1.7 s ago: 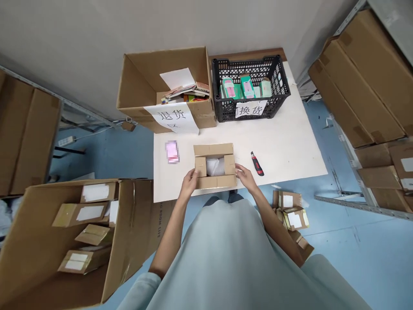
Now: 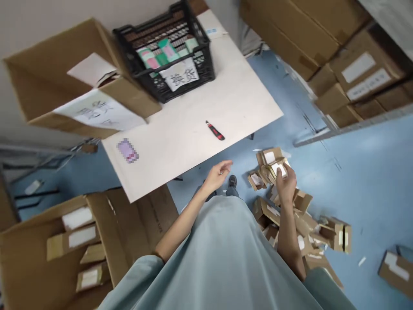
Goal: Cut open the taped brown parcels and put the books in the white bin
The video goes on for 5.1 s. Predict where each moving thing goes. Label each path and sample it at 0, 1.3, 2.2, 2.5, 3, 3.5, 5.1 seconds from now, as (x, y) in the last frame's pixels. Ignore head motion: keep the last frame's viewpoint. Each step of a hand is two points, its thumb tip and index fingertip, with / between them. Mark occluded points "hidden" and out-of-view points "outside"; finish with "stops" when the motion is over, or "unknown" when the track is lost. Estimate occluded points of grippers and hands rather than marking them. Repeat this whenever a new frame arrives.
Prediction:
taped brown parcel with white labels: hidden (137, 243) (137, 243) (137, 243) (132, 245) (123, 249) (42, 283)
left hand: (231, 168)/(234, 164) (65, 239)/(82, 232) (74, 282)/(83, 273) (100, 278)/(103, 274) (133, 253)/(125, 254) (127, 255)/(125, 258) (107, 236)/(116, 232)
right hand: (279, 168)/(281, 163) (127, 163)/(132, 144) (99, 198)/(94, 177) (74, 251)/(64, 240) (116, 247)/(116, 239) (118, 250)/(124, 241) (102, 215)/(107, 208)

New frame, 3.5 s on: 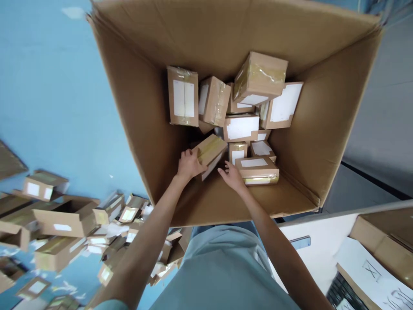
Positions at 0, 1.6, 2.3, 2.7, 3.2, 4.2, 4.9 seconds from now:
brown parcel with shiny tape: (260, 79) (260, 79) (260, 79) (260, 79) (251, 92) (227, 123) (204, 101)
taped brown parcel with white labels: (212, 153) (238, 122) stops
long taped brown parcel with white labels: (257, 171) (255, 169) (189, 93) (189, 107) (192, 110) stops
left hand: (205, 169)/(199, 149) (245, 168)/(241, 169) (179, 122)/(167, 111) (214, 126)/(208, 112) unknown
right hand: (218, 168)/(222, 160) (272, 165)/(275, 165) (225, 108)/(225, 96) (257, 113)/(261, 109) unknown

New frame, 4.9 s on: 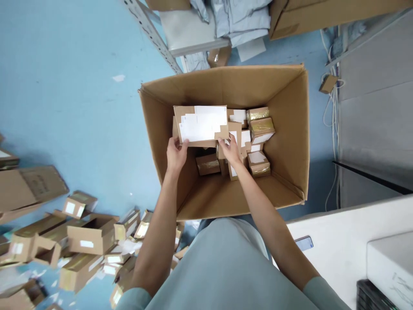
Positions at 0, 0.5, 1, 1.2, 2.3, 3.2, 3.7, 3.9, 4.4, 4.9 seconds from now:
brown parcel with shiny tape: (201, 124) (249, 171) outside outside (321, 285) stops
taped brown parcel with white labels: (234, 138) (234, 138) (234, 138) (234, 138) (234, 138) (230, 139) (236, 142) (254, 159) (388, 295) outside
left hand: (188, 139)/(181, 137) (223, 182)/(221, 170) outside/(306, 291) outside (282, 250)/(276, 238) (225, 162)/(219, 155) unknown

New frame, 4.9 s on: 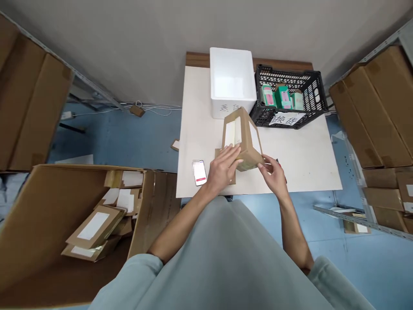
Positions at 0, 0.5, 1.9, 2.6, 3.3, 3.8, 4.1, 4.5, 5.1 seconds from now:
taped brown parcel with white labels: (241, 138) (253, 164) stops
long taped brown parcel with white labels: (94, 226) (94, 226) (94, 226) (98, 223) (109, 226) (62, 241) (76, 211) (184, 184) (278, 172)
left hand: (241, 161)/(242, 149) (251, 184)/(256, 183) (93, 255)/(90, 253) (100, 243)/(99, 243) (105, 243)/(107, 243) (31, 268)/(36, 265) (42, 234)/(50, 225) (157, 205)/(163, 196) (283, 199)/(278, 198)
right hand: (257, 165)/(258, 155) (258, 170)/(256, 167) (117, 220)/(118, 219) (109, 221)/(113, 216) (119, 214)/(123, 210) unknown

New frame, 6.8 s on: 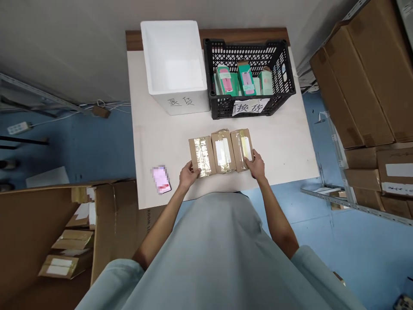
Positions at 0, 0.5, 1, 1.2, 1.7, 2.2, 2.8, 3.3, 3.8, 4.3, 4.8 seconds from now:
brown parcel with shiny tape: (202, 156) (233, 133) (231, 135) (231, 135) (231, 135) (231, 135) (231, 135) (231, 135) (245, 131) (251, 128) (251, 128)
taped brown parcel with white labels: (223, 152) (251, 131) (250, 135) (251, 139) (250, 157) (216, 181) (193, 180) (188, 179) (188, 179) (188, 179) (194, 181)
long taped brown parcel with white labels: (242, 149) (268, 131) (269, 131) (269, 131) (269, 131) (269, 131) (269, 131) (269, 131) (266, 129) (273, 124) (273, 124)
left hand: (200, 170)/(196, 160) (230, 146)/(225, 138) (257, 162)/(258, 151) (257, 167)/(258, 162) (249, 177)/(247, 178) (197, 190)/(198, 188) (174, 183)/(175, 179) (219, 153)/(211, 146) (241, 148)/(236, 141) (222, 160)/(219, 153) (177, 193)/(176, 182)
right hand: (244, 157)/(252, 149) (270, 136)/(276, 128) (250, 119)/(247, 112) (251, 124)/(247, 119) (253, 140)/(251, 136) (237, 173)/(237, 173) (213, 183)/(213, 180) (274, 150)/(284, 146) (272, 144)/(274, 138) (267, 152)/(267, 146) (214, 188)/(215, 175)

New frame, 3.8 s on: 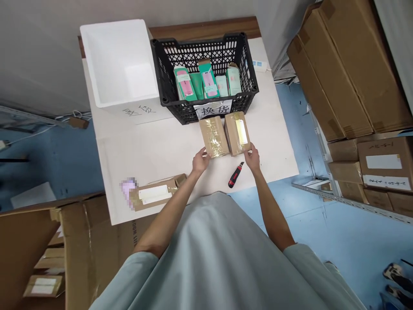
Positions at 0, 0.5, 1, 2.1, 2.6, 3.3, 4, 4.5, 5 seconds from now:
taped brown parcel with white labels: (158, 192) (158, 192) (165, 193) (182, 183) (179, 181) (182, 181) (181, 184) (184, 186) (180, 184)
left hand: (211, 155)/(207, 147) (186, 171)/(184, 164) (143, 209)/(145, 197) (158, 197)/(163, 188) (160, 199)/(161, 190) (158, 197)/(159, 188) (154, 191)/(160, 188) (162, 206)/(166, 195) (154, 201)/(160, 193)
right hand: (243, 149)/(246, 141) (235, 158)/(237, 151) (185, 200)/(188, 185) (199, 182)/(202, 180) (193, 187)/(199, 179) (203, 182)/(207, 173) unknown

